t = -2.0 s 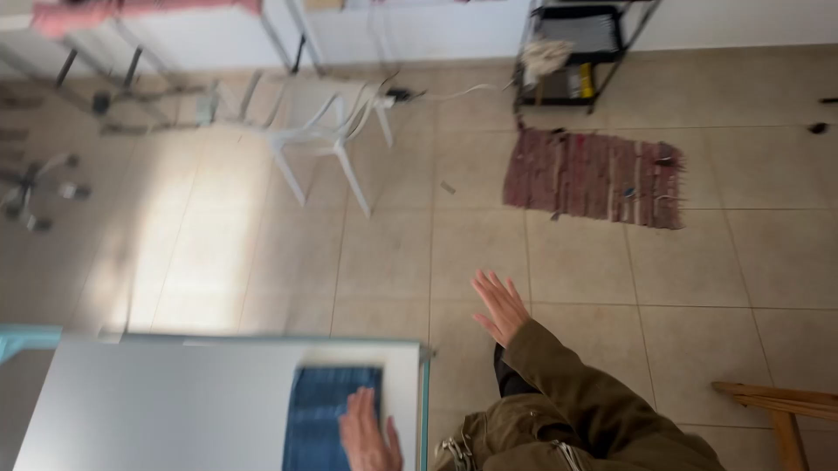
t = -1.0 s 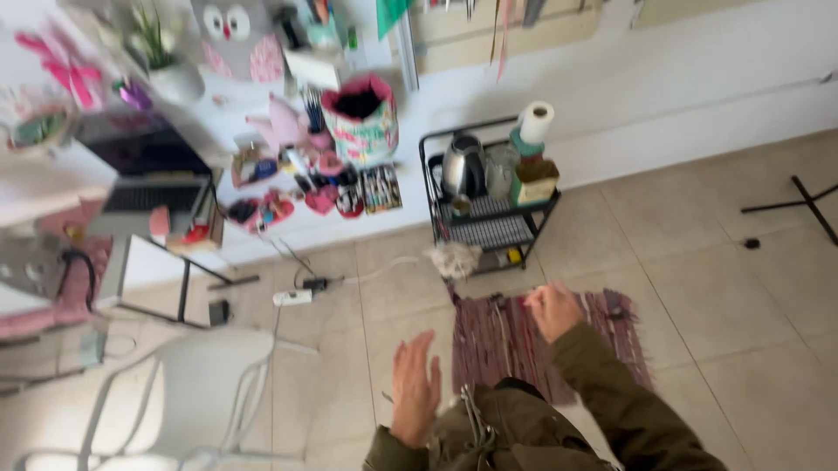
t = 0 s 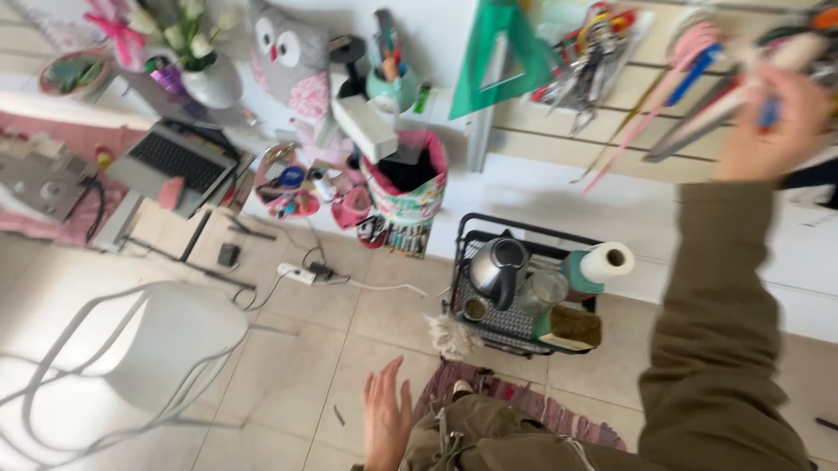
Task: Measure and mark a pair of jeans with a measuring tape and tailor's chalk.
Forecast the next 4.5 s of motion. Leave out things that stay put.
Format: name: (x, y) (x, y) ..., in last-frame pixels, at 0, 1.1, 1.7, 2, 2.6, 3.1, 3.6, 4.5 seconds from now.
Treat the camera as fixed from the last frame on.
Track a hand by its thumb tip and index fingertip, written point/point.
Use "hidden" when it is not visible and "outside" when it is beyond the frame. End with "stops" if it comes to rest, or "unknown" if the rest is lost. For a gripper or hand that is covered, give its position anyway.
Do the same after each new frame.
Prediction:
pale pink measuring tape: (775, 68) outside (390, 463) (391, 468) outside outside hidden hidden
small cardboard box of chalk: hidden (442, 252) (480, 274) (454, 265) outside outside hidden hidden
left hand: (406, 383)/(397, 359) outside (376, 466)/(382, 454) outside/(382, 458) outside outside unknown
right hand: (756, 100)/(761, 79) (468, 296)/(466, 278) (471, 288)/(476, 281) (457, 285)/(456, 277) outside outside unknown

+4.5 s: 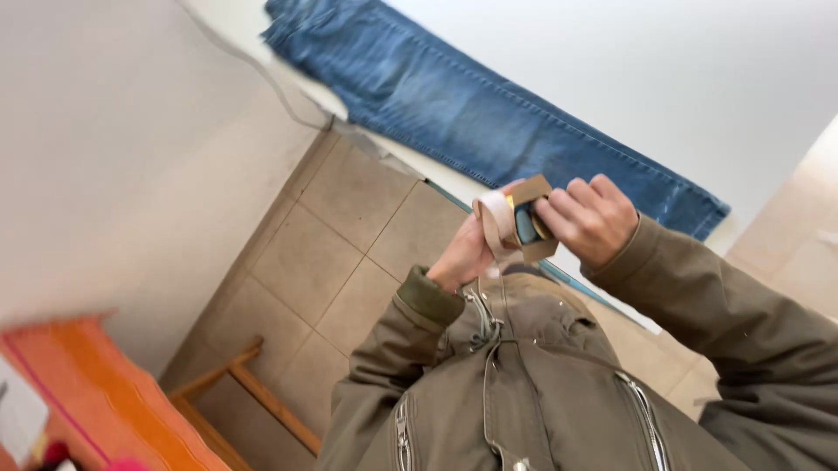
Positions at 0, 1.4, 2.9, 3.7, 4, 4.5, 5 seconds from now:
pale pink measuring tape: (495, 222) (737, 102) (690, 193) (650, 223) (636, 217) (647, 213) (663, 218)
small cardboard box of chalk: (530, 218) (809, 118) stops
blue tailor's chalk piece: hidden (836, 105) hidden (782, 327) hidden hidden hidden
left hand: (491, 202)/(516, 185) (746, 93)/(751, 88) (692, 167)/(727, 159) (750, 275)/(738, 273) (759, 261)/(737, 256) (757, 259)/(736, 252) (764, 265)/(744, 257)
right hand: (557, 213)/(549, 207) outside (721, 320)/(725, 322) (766, 303)/(769, 302) (769, 280)/(772, 289) outside outside

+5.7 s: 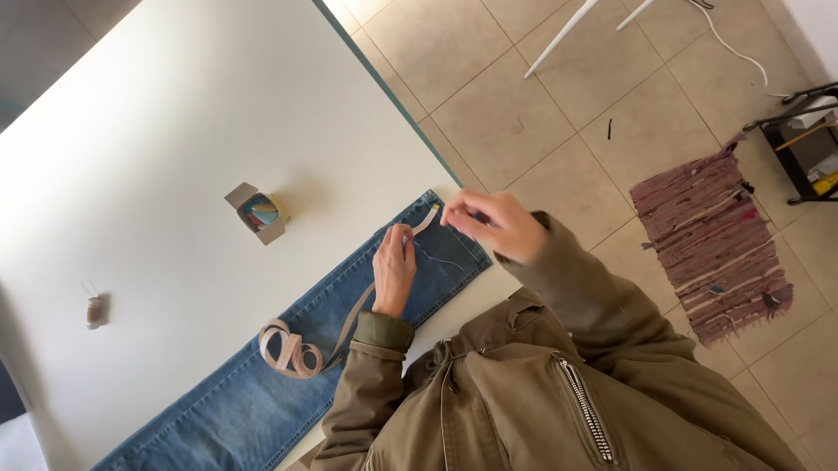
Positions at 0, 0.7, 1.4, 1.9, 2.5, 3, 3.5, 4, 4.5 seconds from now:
pale pink measuring tape: (334, 351) (333, 325) (332, 328) stops
left hand: (409, 237)/(408, 234) (409, 259)/(402, 254) (390, 247)/(385, 245) (386, 250)/(374, 240) (390, 255)/(383, 237) (390, 253)/(382, 239) (385, 249)/(381, 234) (382, 257)/(388, 237) (383, 256)/(388, 236)
right hand: (453, 222)/(450, 222) (451, 221)/(451, 221) (434, 207)/(443, 208) (437, 210)/(444, 210) (436, 218)/(429, 199) (436, 217)/(431, 201) (439, 217)/(433, 202) (438, 214)/(433, 202) (436, 211)/(436, 201)

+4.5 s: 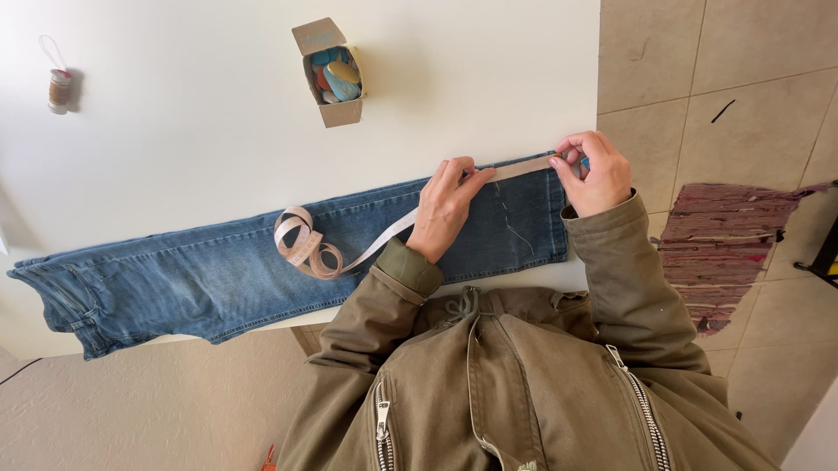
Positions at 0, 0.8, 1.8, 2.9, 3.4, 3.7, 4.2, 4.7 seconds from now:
pale pink measuring tape: (377, 243) (385, 237) (385, 254) (383, 254) (384, 253) (385, 260) (386, 252) (386, 252)
blue tailor's chalk piece: (585, 162) (592, 189) (592, 187) (599, 184) (591, 187) (590, 187) (595, 168) (596, 167)
left hand: (470, 185)/(490, 167) (489, 216)/(502, 185) (467, 219)/(485, 196) (464, 217)/(484, 195) (465, 219)/(485, 196) (468, 219)/(488, 196) (459, 208)/(483, 183) (461, 205)/(483, 180)
right hand: (553, 159)/(564, 150) (562, 183)/(571, 177) (562, 178)/(571, 174) (559, 178)/(580, 177) (561, 180)/(575, 178) (566, 181)/(580, 182) (562, 161)/(574, 161) (563, 159)/(578, 160)

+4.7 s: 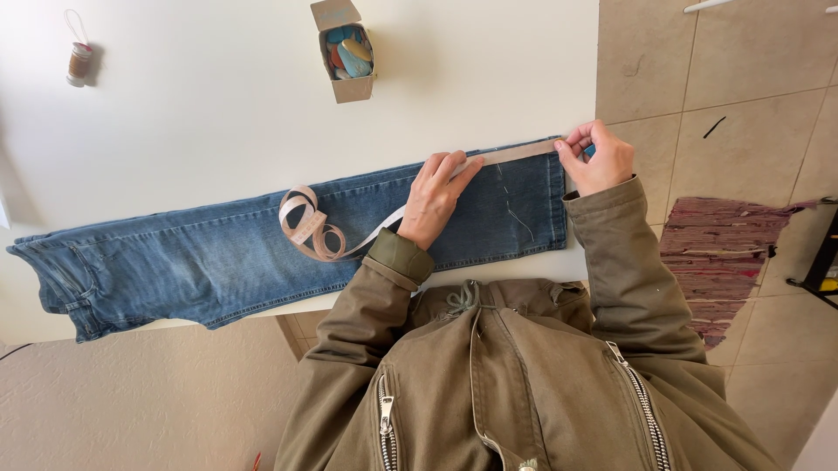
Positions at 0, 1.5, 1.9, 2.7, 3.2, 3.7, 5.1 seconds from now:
pale pink measuring tape: (381, 229) (377, 249) (380, 246) (382, 244) (383, 246) (385, 246) (387, 238)
blue tailor's chalk piece: (589, 150) (587, 223) (585, 228) (582, 222) (584, 224) (584, 224) (591, 191)
left hand: (457, 182)/(479, 155) (465, 247)/(487, 228) (470, 258)/(492, 240) (474, 255)/(493, 235) (475, 255)/(496, 235) (476, 254)/(498, 235) (478, 222)/(497, 206)
right hand: (557, 142)/(573, 143) (560, 218)/(567, 217) (558, 221)/(565, 221) (559, 215)/(567, 216) (559, 216)/(567, 217) (562, 215)/(569, 216) (568, 185)/(573, 187)

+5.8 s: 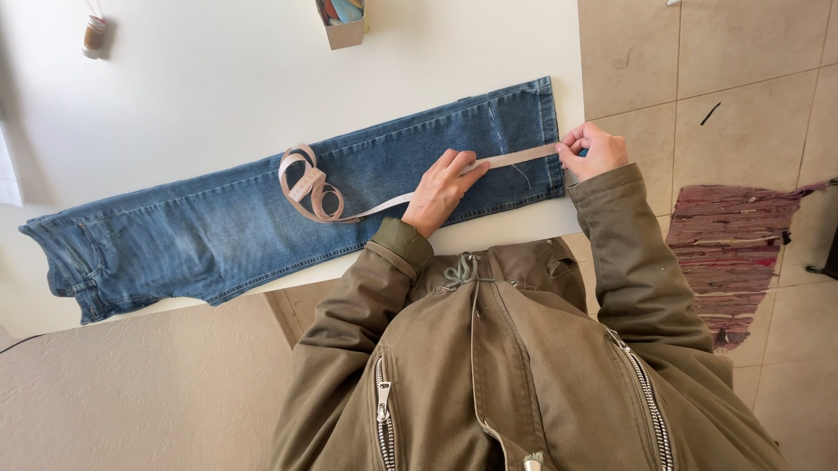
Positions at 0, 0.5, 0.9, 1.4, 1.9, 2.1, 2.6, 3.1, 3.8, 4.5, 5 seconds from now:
blue tailor's chalk piece: (583, 150) (582, 152) (583, 152) (583, 152) (583, 150) (581, 151) (586, 151) (583, 153) (583, 151) (593, 138) (518, 142)
left hand: (466, 180)/(486, 160) (466, 176)/(486, 160) (466, 177)/(486, 160) (468, 177)/(488, 160) (474, 187)/(484, 158) (482, 191)/(495, 154) (513, 198)/(509, 151) stops
right hand: (559, 146)/(566, 147) (560, 147)/(568, 146) (560, 145)/(567, 146) (560, 146)/(567, 145) (559, 143)/(567, 145) (557, 143)/(566, 145) (558, 142)/(565, 143) (554, 144)/(564, 146) (555, 144)/(566, 146) (581, 135)/(582, 132) (513, 144)/(516, 137)

